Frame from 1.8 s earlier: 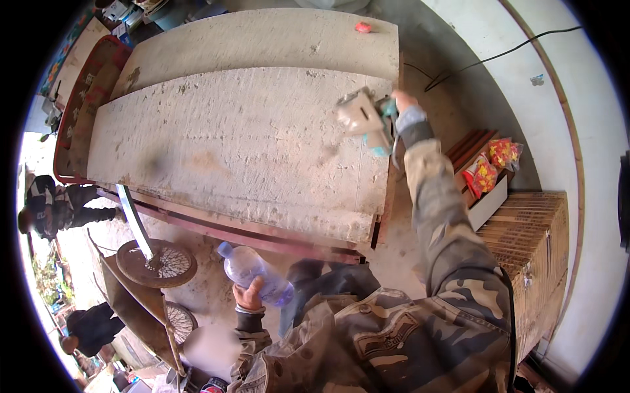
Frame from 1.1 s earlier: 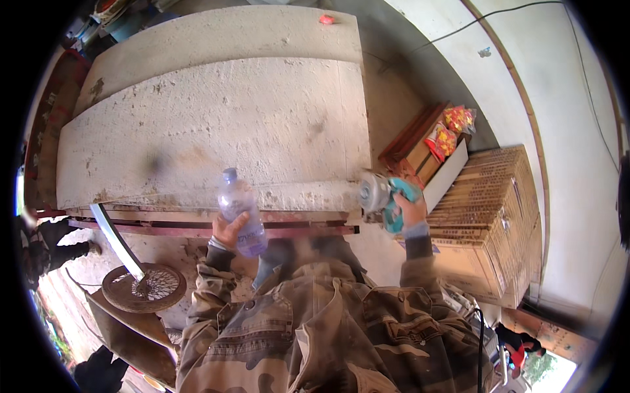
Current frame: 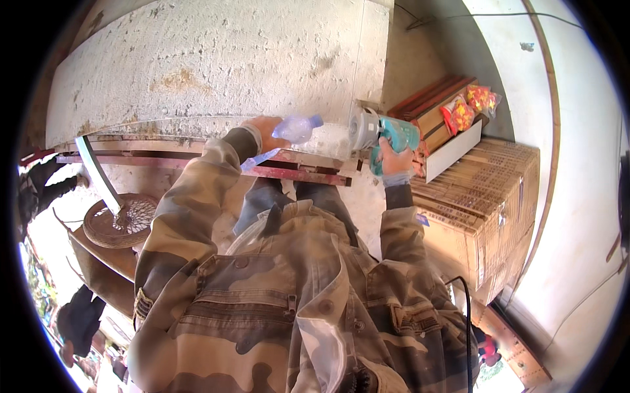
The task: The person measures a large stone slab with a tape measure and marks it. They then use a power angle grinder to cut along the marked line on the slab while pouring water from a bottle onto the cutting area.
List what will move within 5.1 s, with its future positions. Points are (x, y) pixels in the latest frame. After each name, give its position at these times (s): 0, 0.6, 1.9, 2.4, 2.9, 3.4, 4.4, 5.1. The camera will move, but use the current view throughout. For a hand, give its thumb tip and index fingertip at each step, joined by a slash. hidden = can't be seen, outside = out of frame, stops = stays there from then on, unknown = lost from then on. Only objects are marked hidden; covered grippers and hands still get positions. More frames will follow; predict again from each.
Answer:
teal and silver power stone cutter: (382, 133) (380, 135) (378, 138) (378, 134) (379, 131) (379, 127) (381, 119) (379, 115)
clear plastic water bottle with blue cap: (283, 136) (294, 132) (306, 129) (305, 129) (308, 125) (309, 120) (309, 114) (313, 113)
left hand: (287, 145)/(281, 128) (294, 142)/(290, 126) (301, 140)/(297, 128) (298, 138)/(294, 126) (300, 134)/(295, 124) (302, 129)/(296, 119) (302, 124)/(292, 111) (301, 119)/(292, 109)
right hand: (382, 138)/(386, 140) (382, 141)/(386, 143) (378, 146)/(380, 150) (376, 142)/(380, 144) (378, 139)/(382, 140) (380, 136)/(382, 138) (381, 125)/(384, 126) (382, 120)/(385, 121)

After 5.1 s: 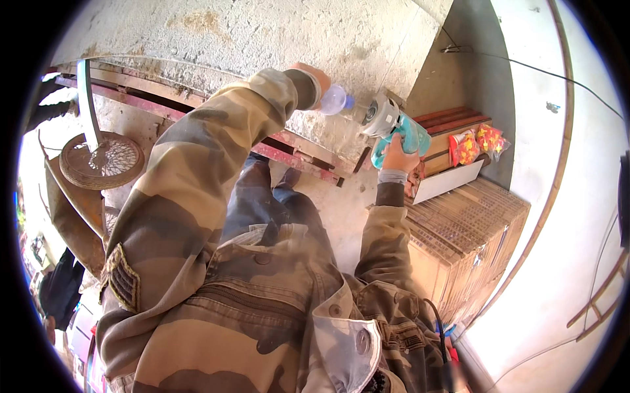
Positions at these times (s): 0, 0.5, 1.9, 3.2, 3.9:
teal and silver power stone cutter: (397, 124) (398, 122) (405, 110) (409, 99) (411, 93)
clear plastic water bottle with blue cap: (330, 99) (333, 98) (343, 81) (349, 68) (353, 64)
left hand: (316, 102)/(309, 89) (321, 104)/(311, 88) (330, 88)/(322, 73) (337, 74)/(326, 60) (340, 70)/(330, 55)
right hand: (398, 130)/(400, 131) (399, 130)/(402, 130) (407, 118)/(410, 120) (411, 106)/(414, 109) (414, 100)/(417, 103)

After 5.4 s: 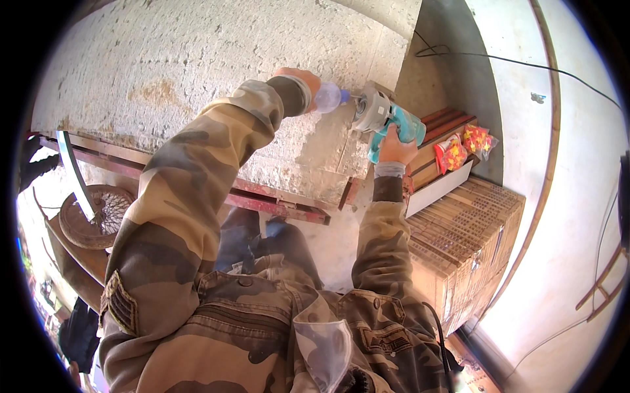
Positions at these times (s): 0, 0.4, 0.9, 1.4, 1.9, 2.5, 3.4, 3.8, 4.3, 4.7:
teal and silver power stone cutter: (389, 117) (391, 113) (392, 109) (393, 104) (397, 99) (398, 92) (400, 82) (402, 78) (404, 74) (406, 70)
clear plastic water bottle with blue cap: (325, 97) (326, 94) (328, 88) (328, 84) (333, 80) (336, 74) (340, 63) (343, 59) (344, 54) (346, 50)
left hand: (311, 107)/(300, 92) (312, 103)/(300, 90) (314, 97)/(303, 83) (315, 93)/(302, 80) (320, 88)/(308, 76) (323, 82)/(311, 69) (327, 69)/(315, 58) (330, 65)/(320, 54) (329, 61)/(318, 49) (332, 56)/(321, 44)
right hand: (393, 124)/(396, 125) (396, 120)/(399, 122) (397, 116)/(399, 116) (397, 110)/(399, 112) (403, 104)/(403, 107) (404, 96)/(405, 99) (406, 85)/(408, 86) (408, 82)/(410, 83) unknown

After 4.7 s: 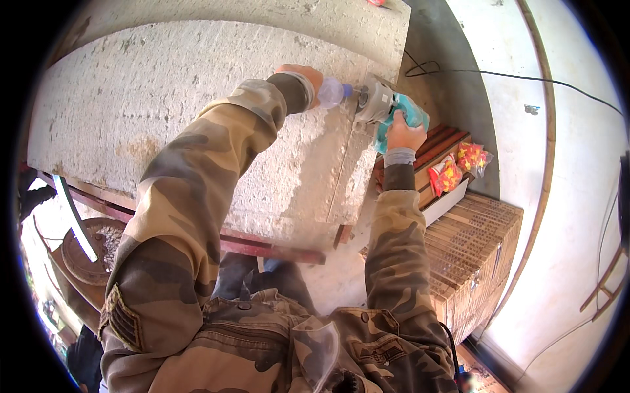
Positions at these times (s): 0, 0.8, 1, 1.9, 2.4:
teal and silver power stone cutter: (393, 107) (393, 97) (394, 95) (396, 83) (397, 78)
clear plastic water bottle with blue cap: (329, 93) (333, 84) (335, 82) (339, 72) (340, 68)
left hand: (314, 102)/(302, 88) (320, 93)/(307, 80) (321, 91)/(309, 77) (325, 80)/(313, 67) (326, 74)/(313, 63)
right hand: (400, 110)/(401, 113) (402, 100)/(404, 103) (403, 98)/(404, 101) (404, 85)/(406, 87) (405, 80)/(408, 80)

